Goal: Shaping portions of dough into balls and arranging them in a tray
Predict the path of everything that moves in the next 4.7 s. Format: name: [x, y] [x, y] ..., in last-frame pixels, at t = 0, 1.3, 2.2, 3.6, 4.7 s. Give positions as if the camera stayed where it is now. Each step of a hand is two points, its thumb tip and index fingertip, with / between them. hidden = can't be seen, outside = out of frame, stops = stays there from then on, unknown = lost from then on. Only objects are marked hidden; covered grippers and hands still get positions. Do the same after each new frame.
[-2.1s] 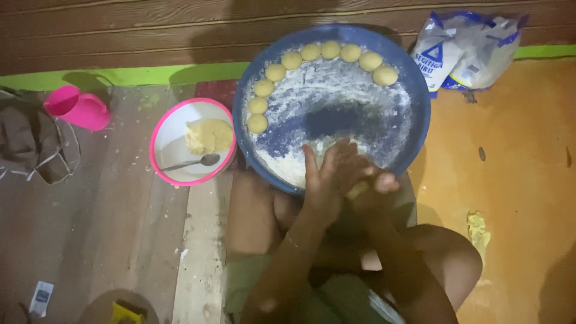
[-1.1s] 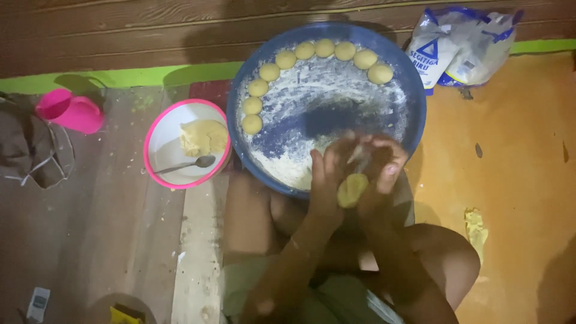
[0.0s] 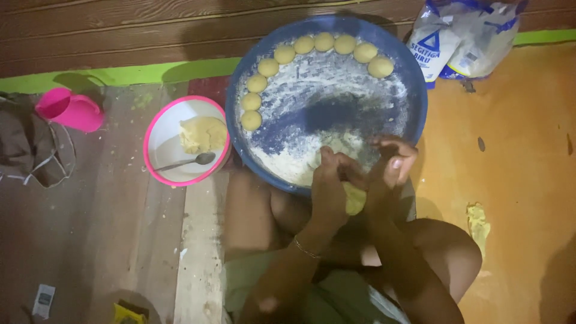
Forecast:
yellow dough portion: [354, 198] [366, 187] [343, 195] [347, 187] [346, 183]
left hand: [319, 142]/[357, 167] [308, 147]/[363, 135] [301, 148]/[334, 132] [318, 146]/[350, 162] [340, 149]/[331, 133]
right hand: [401, 154]/[390, 140] [367, 153]/[404, 167] [345, 175]/[353, 182] [342, 138]/[385, 142] [376, 180]/[350, 166]

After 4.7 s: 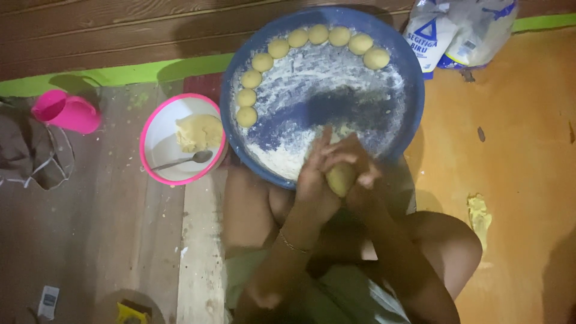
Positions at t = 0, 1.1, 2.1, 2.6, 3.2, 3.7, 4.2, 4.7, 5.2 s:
yellow dough portion: [340, 179] [334, 198] [341, 193] [345, 198] [354, 189] [335, 189] [343, 188] [333, 192] [349, 182]
left hand: [333, 144]/[325, 128] [299, 141]/[358, 132] [310, 142]/[364, 136] [324, 153]/[355, 167] [310, 152]/[339, 126] [299, 143]/[337, 153] [288, 140]/[336, 127] [269, 136]/[299, 108] [305, 145]/[351, 130]
right hand: [369, 176]/[344, 162] [377, 235]/[343, 227] [376, 166]/[357, 163] [409, 172]/[391, 149] [378, 179]/[362, 177] [344, 148]/[361, 143] [354, 180]/[353, 180] [354, 156]/[334, 157] [385, 154]/[380, 133]

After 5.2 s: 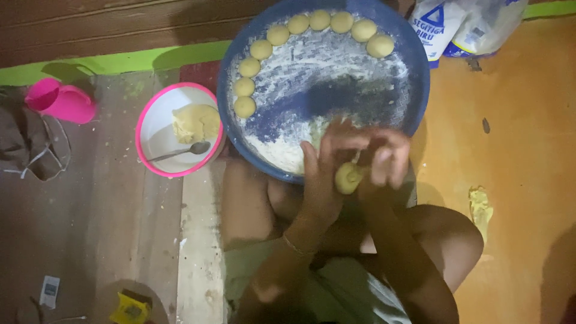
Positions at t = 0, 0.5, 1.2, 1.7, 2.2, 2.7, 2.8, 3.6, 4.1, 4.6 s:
yellow dough portion: [348, 177] [345, 173] [343, 171] [321, 167] [346, 173] hidden hidden hidden [336, 169] hidden
left hand: [303, 139]/[351, 123] [288, 137]/[340, 115] [318, 147]/[349, 132] [280, 138]/[315, 177] [317, 143]/[363, 125] [295, 148]/[333, 168] [303, 159]/[348, 162] [281, 133]/[322, 116] [289, 135]/[332, 134] [302, 131]/[333, 110]
right hand: [385, 148]/[381, 127] [395, 135]/[382, 124] [370, 134]/[359, 136] [374, 170]/[351, 143] [366, 151]/[350, 184] [333, 165]/[340, 153] [333, 152]/[340, 138] [382, 188]/[388, 156] [371, 138]/[364, 127] [384, 202]/[363, 186]

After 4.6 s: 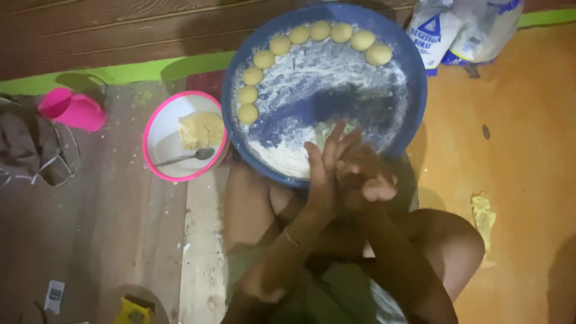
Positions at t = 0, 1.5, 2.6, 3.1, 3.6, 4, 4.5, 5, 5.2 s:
yellow dough portion: hidden [330, 181] [377, 177] [341, 181] [344, 178] [336, 180] [357, 169] [325, 165] [326, 167]
left hand: [304, 136]/[334, 116] [267, 143]/[306, 106] [305, 143]/[358, 170] [351, 166]/[363, 168] [288, 138]/[343, 119] [327, 133]/[336, 163] [330, 156]/[349, 139] [330, 173]/[321, 152] [332, 183]/[322, 148]
right hand: [384, 206]/[362, 189] [348, 185]/[322, 161] [388, 152]/[392, 164] [320, 149]/[386, 182] [363, 152]/[370, 154] [387, 168]/[384, 139] [421, 148]/[369, 165] [350, 144]/[333, 144] [331, 153]/[333, 153]

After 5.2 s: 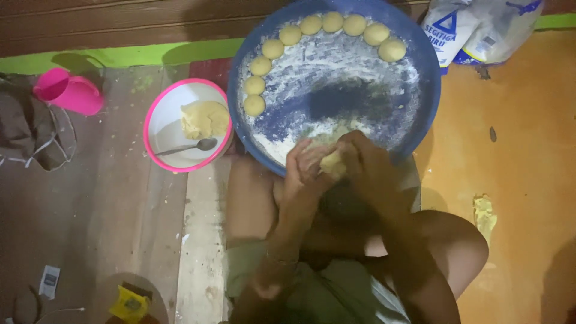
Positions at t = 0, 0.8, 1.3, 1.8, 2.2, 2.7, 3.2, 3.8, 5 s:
yellow dough portion: [333, 164] [331, 164] [327, 166] [333, 172] [335, 168] [328, 170] [325, 174] [326, 171] [328, 166]
left hand: [340, 181]/[331, 145] [338, 168]/[324, 154] [325, 165]/[320, 147] [331, 173]/[331, 170] [333, 174]/[321, 152] [329, 174]/[317, 144] [329, 173]/[327, 163] [332, 175]/[322, 150] [333, 176]/[322, 148]
right hand: [339, 150]/[340, 150] [341, 152]/[323, 135] [340, 153]/[338, 174] [334, 161]/[334, 178] [342, 156]/[345, 160] [334, 165]/[346, 184] [342, 158]/[337, 184] [341, 160]/[351, 189] [334, 165]/[343, 184]

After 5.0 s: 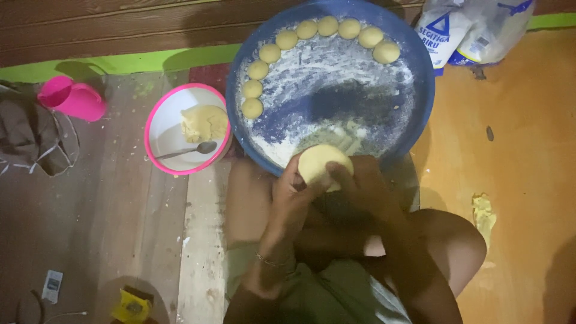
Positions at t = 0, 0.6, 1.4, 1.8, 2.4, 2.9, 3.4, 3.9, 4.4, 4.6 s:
yellow dough portion: [325, 167] [323, 171] [320, 178] [326, 164] [319, 171] [319, 169] [326, 164] [329, 165] [321, 174] [321, 181]
left hand: [329, 177]/[318, 150] [334, 183]/[324, 164] [323, 175]/[317, 171] [331, 178]/[318, 153] [321, 173]/[309, 160] [324, 180]/[285, 137] [315, 168]/[298, 141] [320, 169]/[315, 150] [307, 164]/[308, 156] [312, 169]/[310, 161]
right hand: [330, 167]/[340, 186] [332, 167]/[340, 188] [331, 164]/[332, 178] [344, 156]/[345, 181] [331, 167]/[331, 186] [337, 167]/[333, 179] [332, 164]/[344, 180] [339, 166]/[338, 180] [338, 167]/[340, 181] [340, 178]/[339, 191]

